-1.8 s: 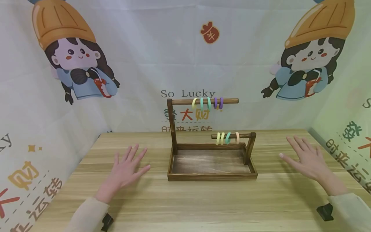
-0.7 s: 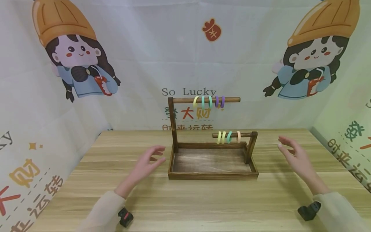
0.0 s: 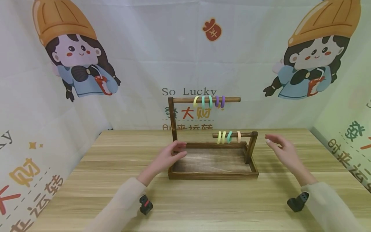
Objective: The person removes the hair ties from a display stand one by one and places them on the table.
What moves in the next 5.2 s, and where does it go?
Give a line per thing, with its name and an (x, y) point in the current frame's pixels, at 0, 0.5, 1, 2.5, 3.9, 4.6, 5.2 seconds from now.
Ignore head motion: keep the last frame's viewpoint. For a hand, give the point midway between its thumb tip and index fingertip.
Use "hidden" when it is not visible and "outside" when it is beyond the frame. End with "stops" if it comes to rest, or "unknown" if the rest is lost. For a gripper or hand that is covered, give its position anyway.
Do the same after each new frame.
yellow hair tie: (219, 137) (219, 137) (219, 137) (216, 136) (200, 151) (191, 166) (182, 175)
left hand: (183, 145) (196, 140) (206, 136) (212, 133) (198, 148) (191, 164) (183, 172)
right hand: (256, 136) (248, 130) (246, 130) stops

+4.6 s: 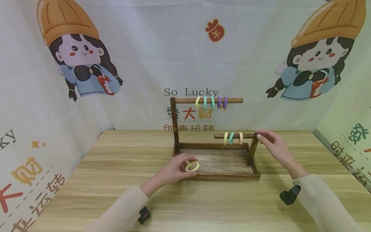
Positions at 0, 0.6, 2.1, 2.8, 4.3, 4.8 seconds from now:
yellow hair tie: (192, 166) (183, 176) (152, 186) (148, 189) stops
left hand: (192, 164) (184, 173) (155, 182) (151, 186) (179, 164) (187, 154)

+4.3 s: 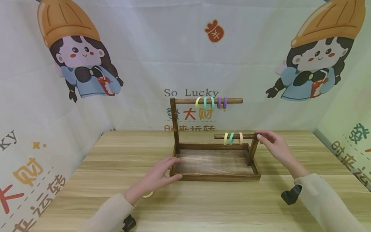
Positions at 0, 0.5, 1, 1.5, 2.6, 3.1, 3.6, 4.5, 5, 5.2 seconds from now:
yellow hair tie: (225, 139) (225, 139) (225, 139) (225, 139) (225, 139) (225, 139) (226, 138) (224, 137) (212, 135) (208, 136)
left hand: (179, 165) (187, 154) (197, 146) (204, 140) (217, 135) (221, 134) (221, 132) (220, 135) (209, 134) (206, 134)

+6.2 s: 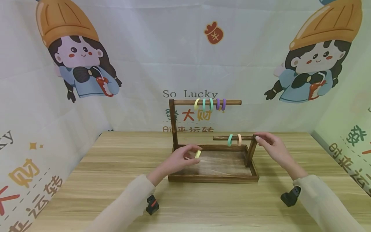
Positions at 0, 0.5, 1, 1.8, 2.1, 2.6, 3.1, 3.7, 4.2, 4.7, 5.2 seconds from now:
yellow hair tie: (198, 155) (191, 166) (184, 174) (174, 189) (169, 193) (165, 193) stops
left hand: (196, 152) (190, 162) (185, 170) (175, 185) (172, 189) (168, 190) (167, 190) (183, 179) (194, 167) (198, 153) (199, 144)

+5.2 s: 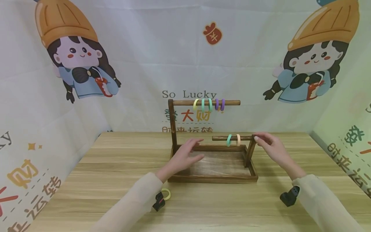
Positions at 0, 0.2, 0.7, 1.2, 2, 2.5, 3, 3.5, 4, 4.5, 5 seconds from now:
mint green hair tie: (229, 140) (229, 140) (229, 140) (229, 140) (229, 140) (229, 140) (229, 140) (225, 140) (218, 140) (209, 141) (206, 147)
left hand: (198, 144) (200, 142) (208, 137) (214, 136) unknown

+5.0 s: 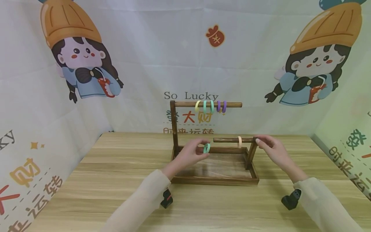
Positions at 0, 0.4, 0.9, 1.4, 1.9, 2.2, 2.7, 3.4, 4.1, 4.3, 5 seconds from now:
mint green hair tie: (207, 149) (204, 153) (199, 160) (195, 173) (192, 182) (190, 187) (189, 193) stops
left hand: (204, 146) (202, 151) (197, 157) (193, 169) (190, 178) (189, 183) (188, 189) (188, 189) (197, 172) (199, 166) (200, 145)

